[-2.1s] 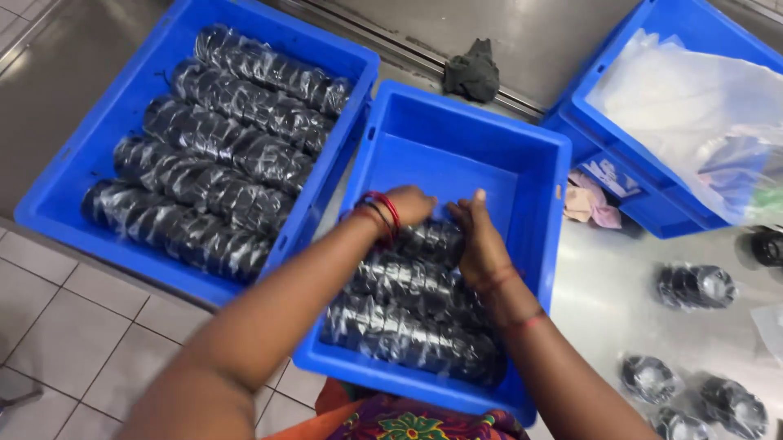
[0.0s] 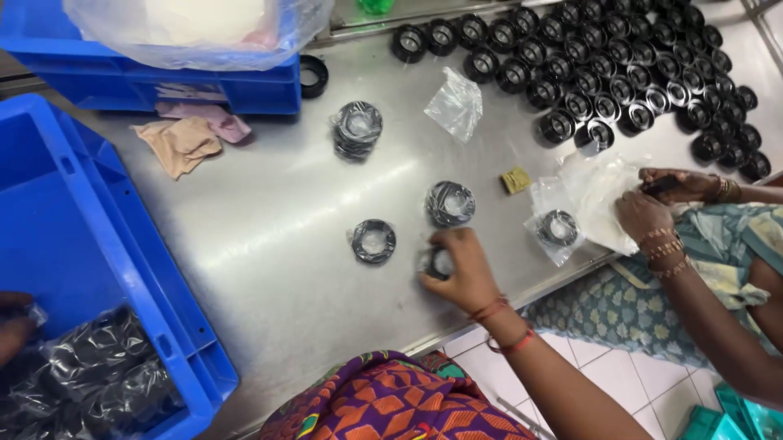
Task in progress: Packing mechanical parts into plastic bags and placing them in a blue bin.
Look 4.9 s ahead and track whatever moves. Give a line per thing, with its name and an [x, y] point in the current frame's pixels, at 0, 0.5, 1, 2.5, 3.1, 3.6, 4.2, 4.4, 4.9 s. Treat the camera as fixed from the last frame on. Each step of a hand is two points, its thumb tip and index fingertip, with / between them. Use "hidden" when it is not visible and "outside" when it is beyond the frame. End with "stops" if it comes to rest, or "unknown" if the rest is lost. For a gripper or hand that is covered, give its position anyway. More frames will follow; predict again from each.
stack of bagged black rings: [356, 130] [356, 130] [356, 130] [108, 225] outside [9, 313] [7, 314] outside outside
bagged black ring: [438, 262] [451, 210] [460, 207] hidden hidden hidden hidden hidden hidden
bagged black ring: [373, 241] [373, 241] [373, 241] [373, 241] [373, 241] [373, 241] [363, 242] [320, 252] hidden
right hand: [427, 273]/[436, 238] [441, 230]/[452, 188] [448, 215]/[459, 178] [138, 270]/[136, 141] outside/[20, 259] [47, 238]/[92, 242] [344, 256]/[367, 216] [306, 263]/[334, 224] [64, 287]/[69, 267]

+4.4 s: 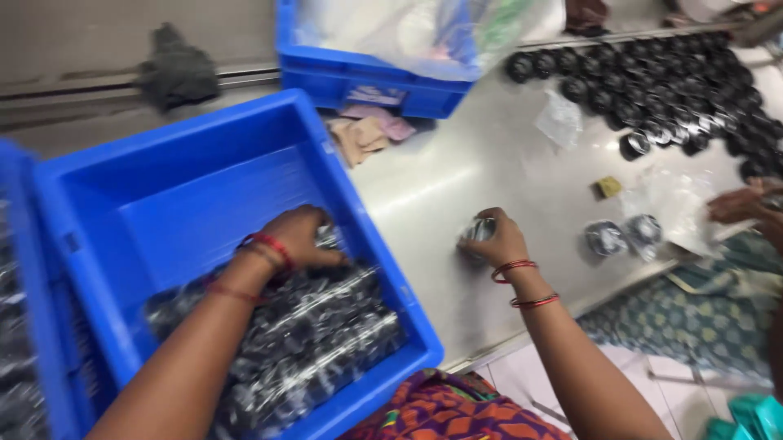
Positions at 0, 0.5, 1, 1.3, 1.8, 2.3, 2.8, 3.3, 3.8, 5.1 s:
stack of bagged black rings: [288, 259] [270, 280] stops
large translucent plastic bag: [410, 34] [410, 34] [410, 34] [410, 34] [401, 23] [432, 7] [424, 15] stops
left hand: [342, 263]/[327, 223] [334, 268]/[332, 236] [326, 256]/[305, 212] [409, 244]/[392, 215] [469, 105]/[468, 76] [414, 49]/[429, 4] [417, 66]/[432, 19] [418, 70]/[429, 25] [416, 64]/[436, 26] [416, 49]/[436, 13]
right hand: [463, 241]/[484, 211] [327, 241]/[325, 226] [475, 169]/[462, 145] [447, 43]/[430, 42] [368, 62]/[350, 17] [378, 69]/[361, 28] [366, 66]/[347, 35] [352, 57]/[335, 40] [394, 43]/[365, 28] [359, 10]/outside

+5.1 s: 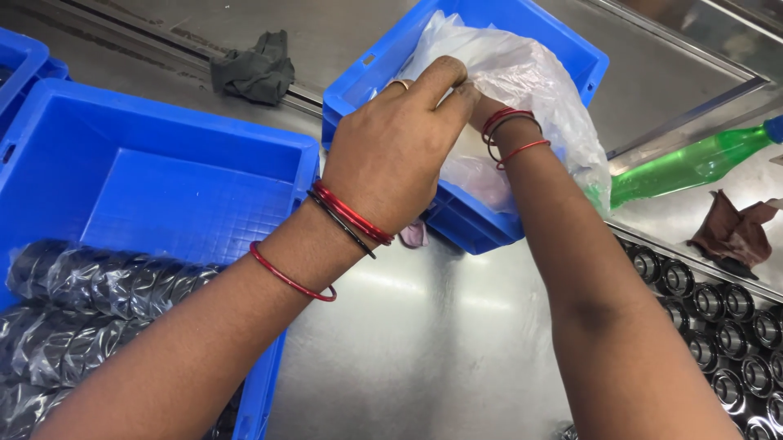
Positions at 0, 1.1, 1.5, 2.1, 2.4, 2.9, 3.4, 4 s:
large translucent plastic bag: [502, 110] [505, 108] [515, 113] [490, 115] [470, 115] [461, 97] [463, 150] [463, 150]
bundle of small clear plastic bags: hidden hidden hidden [481, 184] [425, 140] [409, 238] [439, 404] [451, 418]
left hand: [429, 127]/[467, 95] [435, 126]/[461, 97] [447, 120]/[464, 86] [513, 171]/[471, 154] [433, 140]/[419, 138] [395, 192]/[397, 183] [448, 379]/[442, 366] [475, 372]/[459, 387]
right hand: [457, 87]/[458, 70] [466, 89]/[479, 76] [489, 107]/[497, 73] [496, 161]/[503, 134] [460, 221]/[459, 179] [491, 231]/[479, 145] [570, 394]/[541, 310] outside/[486, 383]

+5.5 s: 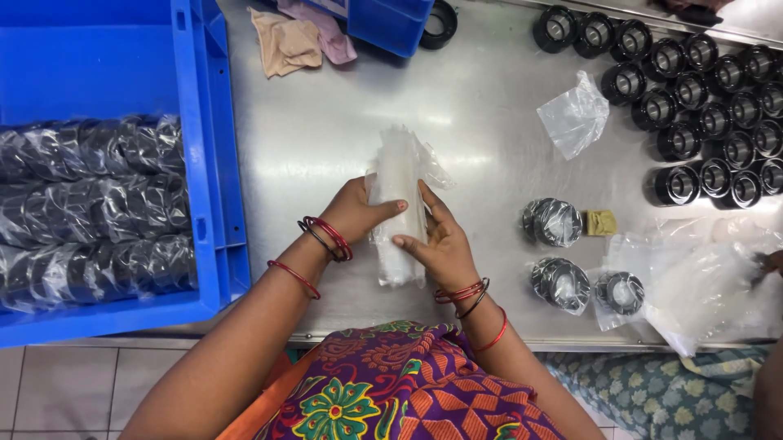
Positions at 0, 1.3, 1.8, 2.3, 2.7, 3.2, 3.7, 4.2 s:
bundle of small clear plastic bags: [400, 208] [387, 202] [432, 261] [445, 205] [446, 220] [441, 220] [445, 225] [426, 174]
left hand: [401, 206]/[399, 191] [373, 200]/[381, 179] [432, 244]/[415, 141] [438, 197]/[426, 198] [449, 205]/[412, 173] [429, 159]/[422, 169] [432, 148]/[440, 169] [408, 72]/[429, 94]
right hand: [398, 236]/[418, 182] [405, 224]/[409, 189] [433, 221]/[407, 188] [485, 196]/[482, 167] [456, 195]/[451, 186] [456, 166]/[453, 173] [443, 166]/[441, 179] [449, 99]/[456, 121]

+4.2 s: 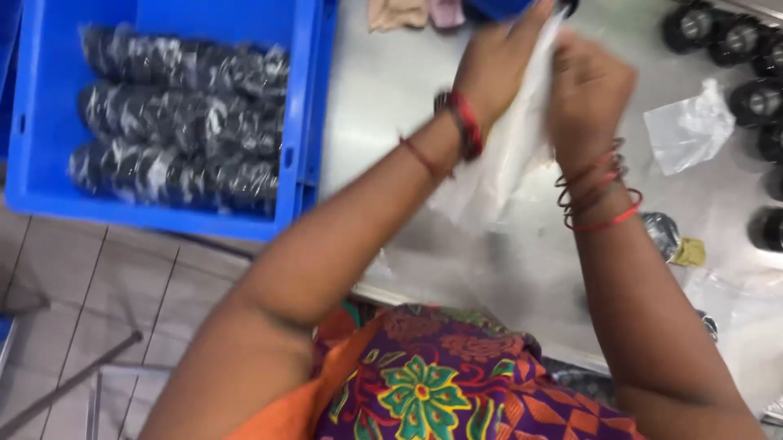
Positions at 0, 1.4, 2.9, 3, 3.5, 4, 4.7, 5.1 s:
bundle of small clear plastic bags: [508, 134] [496, 158] [524, 164] [525, 165] [503, 162] stops
left hand: [510, 13]/[528, 44] [554, 106]/[508, 99] [554, 158]/[526, 135] [555, 161]/[520, 134] [556, 115]/[536, 114] [564, 120]/[551, 119] [573, 126]/[571, 124] [569, 98]/[574, 102]
right hand: [557, 47]/[557, 77] [567, 218]/[582, 222] [589, 135]/[565, 134] [580, 134]/[566, 138] [577, 144]/[572, 153] [586, 144]/[585, 145] [585, 135]/[583, 139] [574, 149]/[565, 145]

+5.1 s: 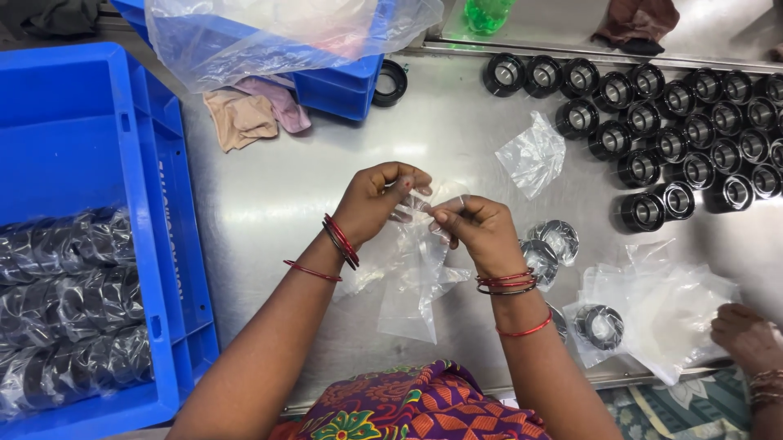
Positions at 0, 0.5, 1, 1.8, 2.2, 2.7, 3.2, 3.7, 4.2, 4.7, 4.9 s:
bundle of small clear plastic bags: [382, 244] [373, 238] [342, 232] [360, 246] [360, 246] [360, 246] [360, 246] [360, 246] [360, 246] [385, 247] [367, 257]
small clear plastic bag: hidden hidden hidden [380, 195] [392, 219] [406, 202] [417, 199] [421, 189] [434, 146] [443, 153] [443, 153]
black metal ring: [388, 83] [388, 83] [388, 83] [426, 157] [386, 203] [403, 197] [414, 186] [422, 185] [434, 146] [443, 153] [443, 153]
left hand: [416, 180]/[423, 180] [406, 209]/[383, 181] [377, 212]/[384, 201] [384, 205]/[386, 201] [380, 198]/[383, 195] [399, 183]/[400, 184] [410, 199]/[405, 198] [395, 213]/[397, 200] [364, 210]/[380, 194] [372, 210]/[377, 195] [408, 244]/[413, 226]
right hand: [438, 215]/[432, 212] [393, 234]/[404, 239] [391, 244]/[395, 246] [428, 173]/[429, 129] [416, 206]/[417, 178] [391, 214]/[398, 155] [403, 192]/[406, 178] [414, 193]/[411, 191] [445, 182]/[442, 153] [393, 252]/[397, 195] [404, 238]/[396, 200]

